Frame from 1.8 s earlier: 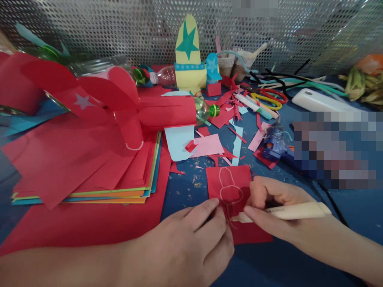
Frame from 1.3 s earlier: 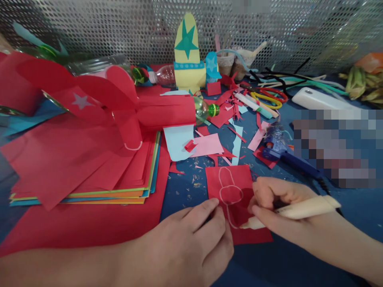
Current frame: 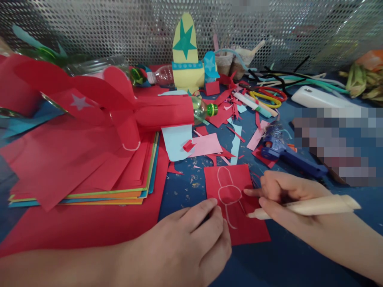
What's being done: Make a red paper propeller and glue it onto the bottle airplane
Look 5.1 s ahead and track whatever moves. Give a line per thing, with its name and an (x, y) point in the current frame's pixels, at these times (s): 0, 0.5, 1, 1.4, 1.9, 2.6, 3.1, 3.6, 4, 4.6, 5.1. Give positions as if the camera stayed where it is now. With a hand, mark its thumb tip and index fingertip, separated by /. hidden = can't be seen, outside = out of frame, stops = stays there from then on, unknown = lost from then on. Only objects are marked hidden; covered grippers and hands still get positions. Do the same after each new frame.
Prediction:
cream marker pen: (304, 208) (306, 221) (289, 222) (287, 221) (288, 228) (307, 210) (301, 221) (296, 225) (320, 193) (309, 216) (271, 234)
left hand: (219, 250)/(227, 235) (212, 249)/(226, 235) (217, 249)/(226, 235) (217, 246)/(228, 231) (218, 247)/(227, 233) (216, 247)/(225, 234) (217, 247)/(224, 233) (218, 248)/(226, 233) (216, 245)/(231, 231) (187, 210)/(207, 211) (199, 225)/(218, 226)
right hand: (258, 200)/(286, 210) (261, 213)/(287, 222) (247, 215)/(266, 223) (242, 213)/(263, 221) (248, 222)/(269, 231) (265, 206)/(290, 214) (262, 213)/(287, 224) (258, 220)/(280, 228) (278, 168)/(289, 190) (290, 194)/(295, 216) (252, 236)/(257, 237)

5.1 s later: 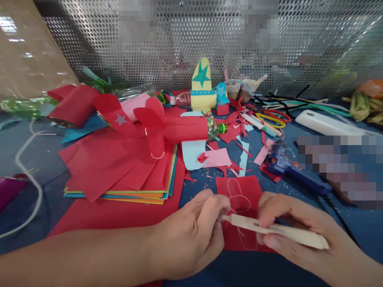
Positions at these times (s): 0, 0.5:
cream marker pen: (275, 230) (255, 231)
right hand: (260, 233)/(264, 235) (252, 240)/(239, 227)

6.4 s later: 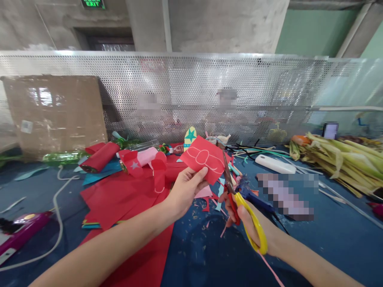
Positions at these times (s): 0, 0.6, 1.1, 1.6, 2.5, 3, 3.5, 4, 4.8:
left hand: (211, 169)/(213, 169) (212, 169)/(212, 169) (210, 168)/(211, 168) (207, 167)/(206, 167) (206, 164)/(205, 165) (206, 164)/(205, 164) (203, 163)/(203, 164) (203, 162)/(203, 162) (202, 161)/(203, 159)
right hand: (235, 203)/(220, 203) (239, 202)/(221, 205) (240, 203)/(226, 208) (239, 205)/(230, 214) (237, 211)/(228, 218) (236, 211)/(227, 218) (232, 212)/(227, 220) (232, 216)/(231, 225) (232, 213)/(231, 224)

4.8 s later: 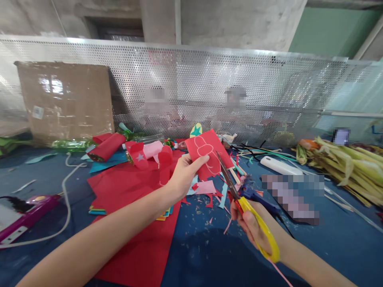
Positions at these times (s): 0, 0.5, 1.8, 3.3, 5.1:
small red paper with propeller outline: (208, 155) (205, 153) (216, 161) (216, 161) (221, 165)
left hand: (211, 155)/(211, 155) (206, 151)/(207, 152) (215, 162)/(216, 164) (216, 161)/(217, 162) (218, 167)/(222, 171)
right hand: (239, 210)/(236, 221) (240, 213)/(238, 224) (245, 221)/(232, 220) (245, 216)/(237, 221) (251, 224)/(228, 208)

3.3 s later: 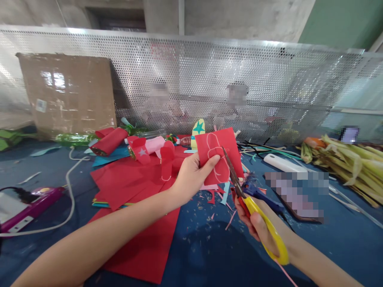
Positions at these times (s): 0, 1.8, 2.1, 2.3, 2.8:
left hand: (219, 156)/(221, 157) (221, 163)/(225, 166) stops
right hand: (249, 213)/(239, 217) (254, 221)/(230, 204) (251, 220)/(234, 214) (254, 221)/(237, 216) (253, 220)/(238, 216)

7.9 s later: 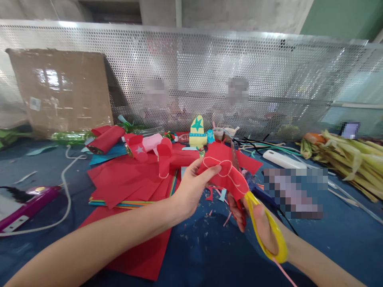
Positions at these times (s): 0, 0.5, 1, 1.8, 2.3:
small red paper with propeller outline: (226, 168) (227, 168) (225, 168) (222, 166) (217, 165)
left hand: (223, 166)/(218, 164) (224, 165)/(219, 165) (222, 162)/(218, 161) (219, 157)/(216, 158) (218, 156)/(215, 157)

